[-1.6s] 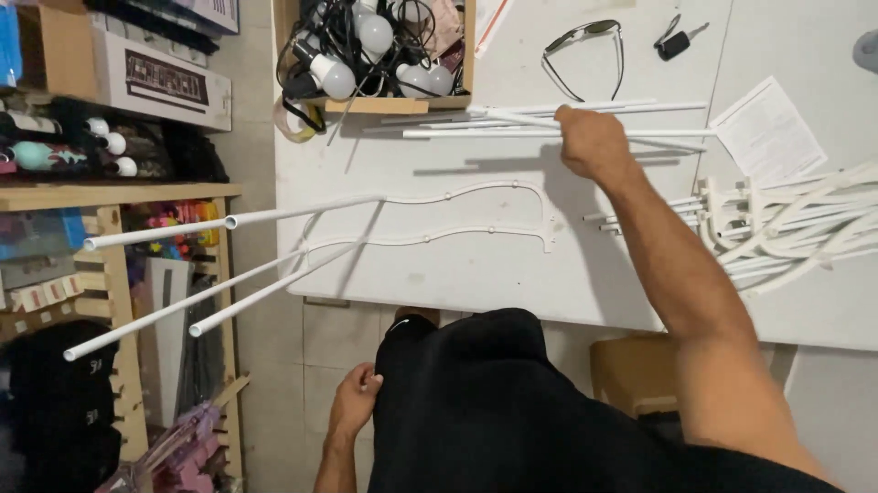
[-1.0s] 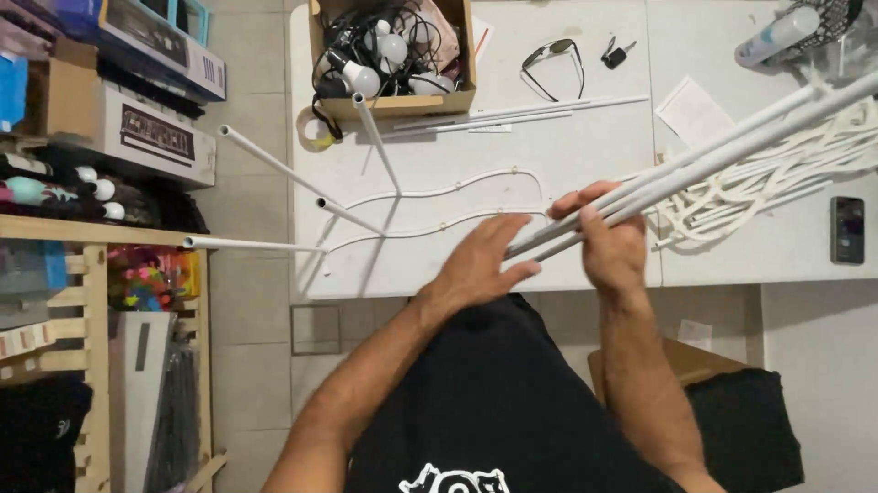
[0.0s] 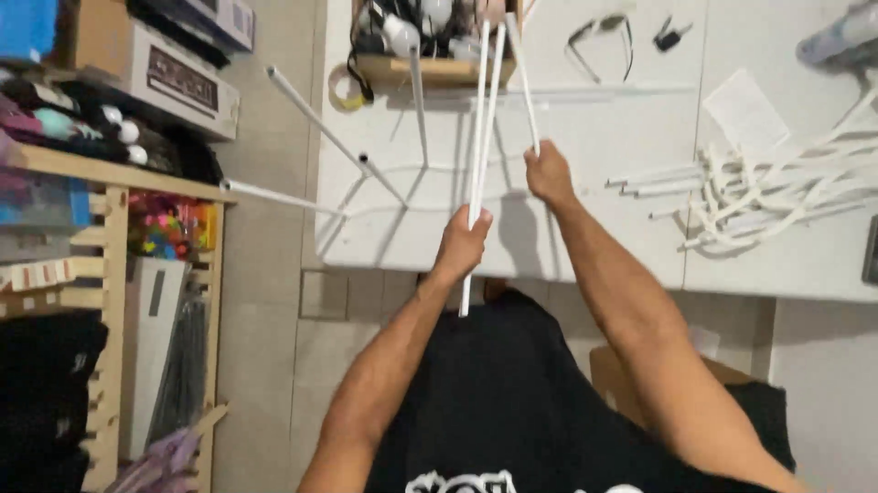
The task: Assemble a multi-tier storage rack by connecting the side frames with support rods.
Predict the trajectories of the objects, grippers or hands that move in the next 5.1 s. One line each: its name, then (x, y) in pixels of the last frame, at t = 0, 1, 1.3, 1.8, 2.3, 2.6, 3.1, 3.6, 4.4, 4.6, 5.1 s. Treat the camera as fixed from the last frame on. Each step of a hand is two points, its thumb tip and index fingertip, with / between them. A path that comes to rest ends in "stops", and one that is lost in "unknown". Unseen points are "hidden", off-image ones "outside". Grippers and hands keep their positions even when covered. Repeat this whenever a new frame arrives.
white support rod: (525, 89) (660, 96) (559, 146) (488, 151) (485, 110) (501, 103) (517, 96) stops
white support rod: (479, 137) (461, 158) (431, 174) (433, 143) (425, 128) (423, 118) (440, 147) (510, 203) (496, 205) (488, 183) (473, 163)
white support rod: (484, 157) (461, 184) (443, 195) (459, 165) (458, 150) (457, 143) (472, 165) (492, 212) (473, 146) stops
left hand: (487, 214)/(486, 223) (449, 248)/(444, 258) (419, 247)/(414, 258) (415, 221)/(414, 217) (413, 200)/(413, 199) (409, 197)/(408, 197) (420, 229)/(418, 225) (432, 257)/(432, 249) (430, 198)/(432, 199) stops
right hand: (521, 159)/(526, 161) (571, 127)/(563, 151) (521, 154)/(523, 179) (485, 152)/(491, 179) (480, 123)/(489, 156) (480, 131)/(492, 149) (491, 190)/(505, 165) (470, 237)/(462, 234) (489, 200)/(486, 212) (477, 189)/(473, 205) (460, 179)/(465, 190)

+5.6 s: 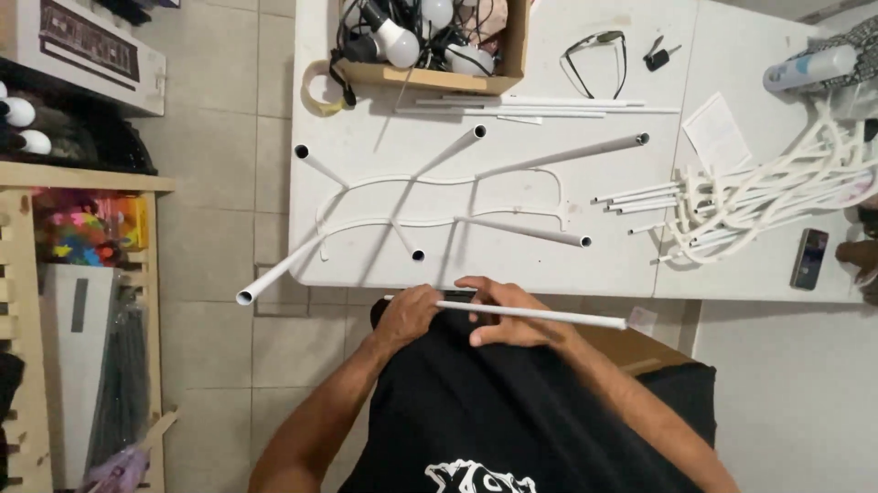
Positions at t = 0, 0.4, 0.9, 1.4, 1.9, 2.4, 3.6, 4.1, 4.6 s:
white support rod: (508, 311) (668, 237) (646, 212) (664, 125) (654, 135) (661, 158) stops
white support rod: hidden hidden hidden hidden hidden hidden (593, 150) (746, 32) (687, 172)
white support rod: hidden hidden hidden hidden hidden hidden (523, 142) (728, 16) (713, 214)
left hand: (440, 301)/(440, 300) (455, 254)/(458, 230) (451, 256)/(452, 223) (454, 256)/(453, 224) (453, 256)/(452, 224) (464, 263)/(457, 239) (462, 369)/(445, 365) (485, 364)/(470, 357) (729, 299)/(726, 258)
right hand: (473, 330)/(463, 290) (627, 210)/(608, 227) (611, 183)/(597, 202) (600, 134)/(595, 161) (586, 146)/(590, 154) (588, 243)/(587, 235) (576, 146)/(564, 141) (737, 84)/(726, 84) (702, 267)/(682, 284)

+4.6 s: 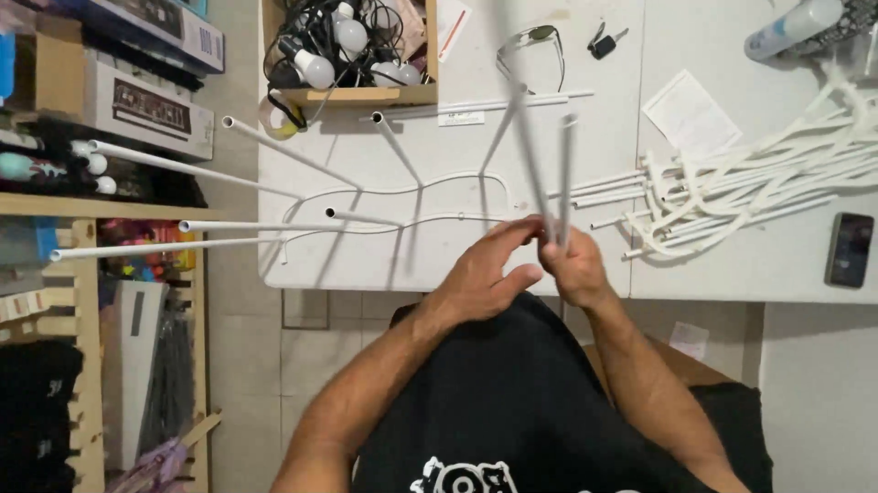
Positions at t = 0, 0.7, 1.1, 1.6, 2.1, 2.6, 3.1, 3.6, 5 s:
white support rod: (528, 144) (551, 283) (487, 245) (455, 237) (445, 228) (442, 218) (431, 226) (455, 225) (391, 232)
white support rod: (565, 185) (436, 202) (430, 193) (440, 173) (428, 163) (420, 163) (417, 159) (417, 161) (571, 248)
left hand: (538, 264)/(544, 223) (402, 288)/(409, 290) (413, 259)/(416, 260) (425, 236)/(422, 227) (417, 230)/(415, 214) (416, 228)/(416, 217) (413, 227)/(414, 216) (414, 226)/(414, 216) (554, 281)/(549, 283)
right hand: (554, 240)/(551, 262) (517, 260)/(513, 266) (479, 238)/(473, 235) (460, 238)/(457, 236) (460, 227)/(454, 228) (460, 220)/(455, 219) (452, 228)/(449, 227) (454, 212)/(466, 236) (540, 313)/(543, 298)

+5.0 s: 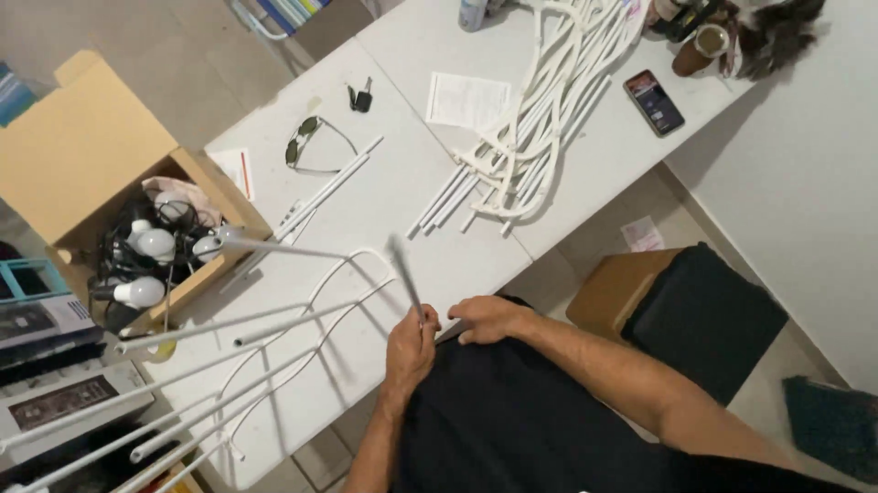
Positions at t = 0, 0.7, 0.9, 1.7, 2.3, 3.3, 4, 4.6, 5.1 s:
white support rod: (409, 285) (413, 160) (410, 153) (410, 153) (410, 153) hidden hidden hidden hidden
white wavy plastic side frame: (538, 116) (538, 116) (538, 116) (555, 72) (513, 156) (281, 335) (129, 310) (206, 338) (216, 344)
left hand: (432, 311)/(433, 314) (395, 195)/(394, 188) (505, 195)/(505, 179) (538, 179)/(534, 178) (427, 276)/(438, 276) outside outside outside outside
right hand: (457, 335)/(453, 320) (615, 243)/(613, 236) (609, 237)/(605, 234) (610, 239)/(606, 235) (589, 213)/(586, 198) outside outside outside/(17, 436) outside/(31, 433)

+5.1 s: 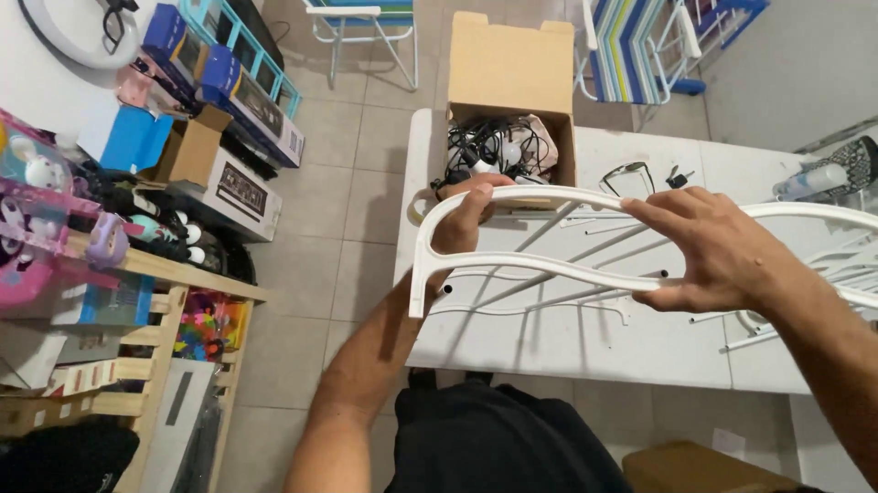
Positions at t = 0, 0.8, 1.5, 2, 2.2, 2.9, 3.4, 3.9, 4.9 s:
white wavy plastic side frame: (672, 246) (655, 240) (657, 237) (656, 238) (656, 238) (656, 240) (651, 243) (653, 243) (658, 241)
left hand: (487, 187)/(514, 193) (444, 301)/(450, 273) (434, 270)/(449, 270) (445, 269)/(461, 300) (446, 274)/(472, 287) (436, 193)/(470, 206) (488, 214)/(487, 226) (422, 211)/(434, 211) (580, 208)/(599, 208)

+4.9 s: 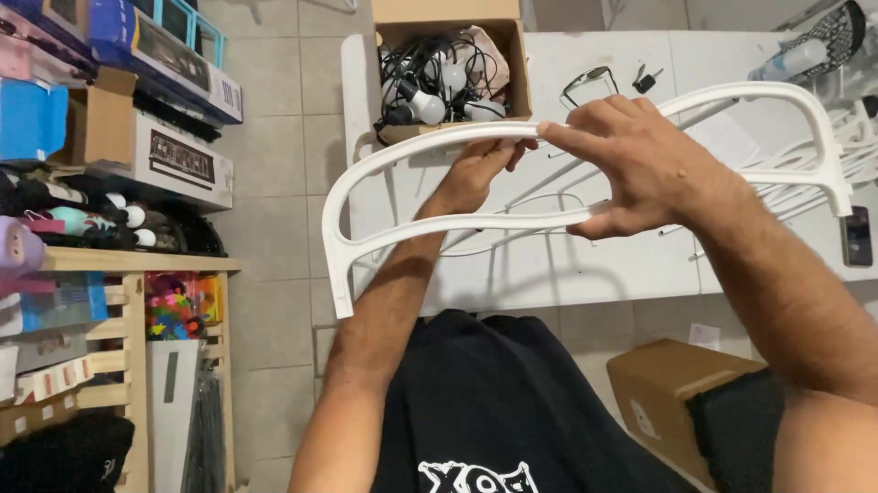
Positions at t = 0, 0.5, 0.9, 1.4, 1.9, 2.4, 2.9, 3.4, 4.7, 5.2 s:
white wavy plastic side frame: (597, 171) (595, 169) (593, 167) (587, 160) (586, 167) (589, 180) (569, 163) (573, 176) (627, 155) (614, 159)
left hand: (511, 142)/(535, 139) (529, 116)/(527, 131) (459, 214)/(477, 195) (490, 216)/(504, 205) (489, 203)/(504, 201) (493, 218)/(503, 233) (487, 209)/(501, 199) (487, 204)/(512, 202) (636, 135)/(643, 113) (641, 129)/(642, 137)
right hand: (570, 235)/(540, 131) (566, 227)/(533, 125) (565, 222)/(539, 122) (555, 220)/(539, 117) (547, 222)/(540, 120) (542, 143)/(527, 101) (448, 107)/(486, 129) (449, 103)/(496, 126) (678, 116)/(666, 98) (679, 108)/(676, 133)

